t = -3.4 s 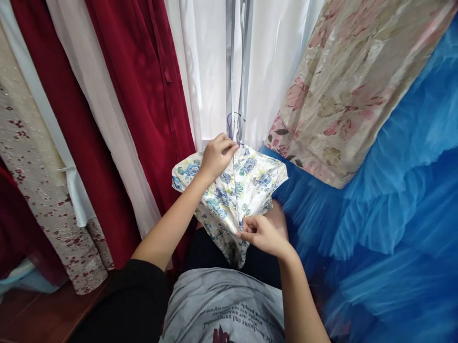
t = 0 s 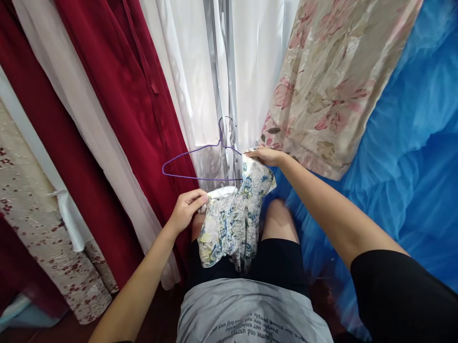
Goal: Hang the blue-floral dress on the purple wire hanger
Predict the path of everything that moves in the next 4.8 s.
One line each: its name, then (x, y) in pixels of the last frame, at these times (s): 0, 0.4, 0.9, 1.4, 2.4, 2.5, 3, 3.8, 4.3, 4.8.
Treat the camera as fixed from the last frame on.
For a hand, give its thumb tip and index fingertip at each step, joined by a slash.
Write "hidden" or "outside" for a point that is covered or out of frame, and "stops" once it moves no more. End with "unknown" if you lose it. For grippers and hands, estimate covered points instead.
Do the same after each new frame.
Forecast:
blue-floral dress: (235, 217) (240, 201) (237, 203) (240, 203) (240, 214) (242, 217) (177, 252) (236, 207) (238, 212) (237, 208)
purple wire hanger: (218, 160) (223, 159) (225, 161) (227, 158) (211, 163) (210, 169) (168, 192) (235, 151) (236, 161) (236, 161)
left hand: (209, 197)/(209, 203) (184, 201)/(178, 203) (202, 151)/(203, 152) (210, 155)/(207, 160) (186, 145)/(186, 164) (187, 144)/(187, 166) (186, 137)/(199, 157) (215, 204)/(212, 200) (224, 226)/(219, 218) (227, 227)/(224, 222)
right hand: (244, 157)/(248, 156) (252, 155)/(254, 152) (248, 159)/(250, 157) (257, 159)/(256, 166) (213, 173)/(229, 175) (217, 160)/(232, 177) (227, 163)/(232, 171) (283, 156)/(281, 164) (259, 211)/(258, 219) (239, 217)/(243, 228)

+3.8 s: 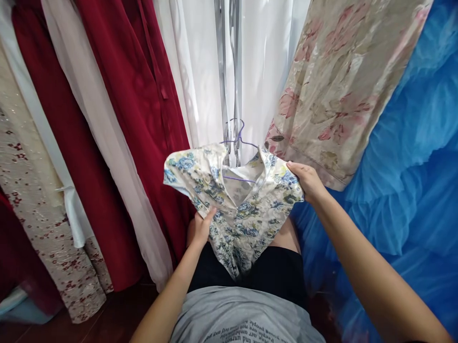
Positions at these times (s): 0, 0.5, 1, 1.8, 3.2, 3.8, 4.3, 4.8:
blue-floral dress: (236, 212) (238, 217) (237, 213) (241, 208) (251, 197) (259, 237) (267, 252) (277, 270)
purple wire hanger: (238, 157) (243, 166) stops
left hand: (215, 208)/(213, 203) (223, 230)/(218, 222) (226, 232)/(223, 226) (246, 234)/(247, 237) unknown
right hand: (285, 164)/(282, 171) (259, 218)/(258, 226) (239, 222)/(243, 233) (247, 210)/(245, 218) (239, 206)/(237, 212) (257, 203)/(250, 215) (277, 223)/(263, 227) (335, 277)/(344, 269)

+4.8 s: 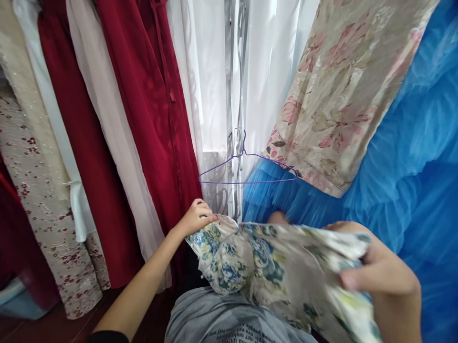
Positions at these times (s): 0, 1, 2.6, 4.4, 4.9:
blue-floral dress: (276, 272) (229, 217) (246, 212) hidden (230, 213)
left hand: (217, 220)/(212, 223) (193, 174)/(197, 178) (204, 178)/(202, 183) unknown
right hand: (331, 277)/(340, 271) (257, 191)/(260, 196) (299, 168)/(281, 175) (255, 273)/(243, 262) (254, 250)/(248, 260)

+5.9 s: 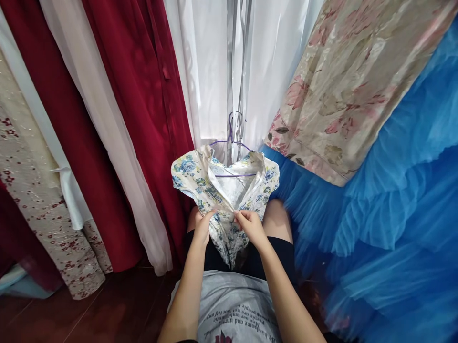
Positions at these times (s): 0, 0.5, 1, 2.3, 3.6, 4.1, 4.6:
blue-floral dress: (225, 203) (226, 202) (227, 201) (234, 198) (227, 231) (260, 229) (243, 207)
left hand: (216, 210)/(210, 202) (238, 220)/(245, 213) (240, 221)/(243, 218) (224, 157)/(231, 155) (226, 190)/(228, 189) (247, 232)/(243, 232) (217, 189)/(213, 196)
right hand: (235, 211)/(236, 224) (238, 216)/(241, 229) (239, 221)/(242, 223) (224, 155)/(224, 166) (245, 226)/(245, 221) (271, 193)/(271, 192) (253, 148)/(259, 153)

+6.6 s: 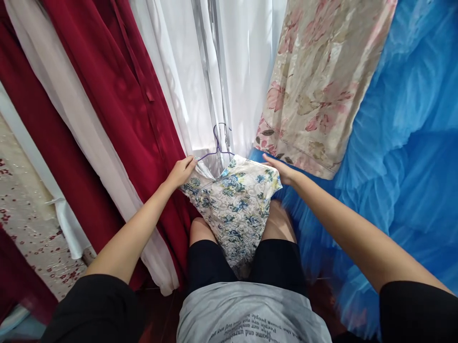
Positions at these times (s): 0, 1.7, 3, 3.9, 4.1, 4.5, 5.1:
purple wire hanger: (219, 162) (230, 152) (232, 163) stops
right hand: (256, 161)/(254, 173) (262, 170)/(267, 150) (238, 218)/(240, 223) (238, 219)/(242, 226) (236, 219)/(239, 222) (242, 220)/(246, 227) (235, 224)/(242, 233)

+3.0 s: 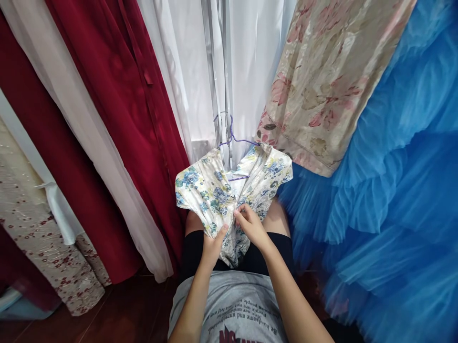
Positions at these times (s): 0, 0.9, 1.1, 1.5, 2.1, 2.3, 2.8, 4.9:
blue-floral dress: (230, 198) (229, 199) (228, 199) (230, 206) (234, 199) (234, 198) (229, 194) (239, 190)
left hand: (227, 225)/(220, 212) (199, 223)/(215, 210) (196, 223)/(212, 210) (194, 214)/(198, 209) (236, 223)/(233, 217) (238, 221)/(238, 222) (240, 227)/(240, 230) unknown
right hand: (235, 211)/(237, 216) (235, 212)/(238, 219) (233, 212)/(235, 215) (239, 213)/(243, 220) (232, 217)/(239, 226) (237, 213)/(243, 224) (234, 152)/(236, 157) (223, 194)/(226, 201)

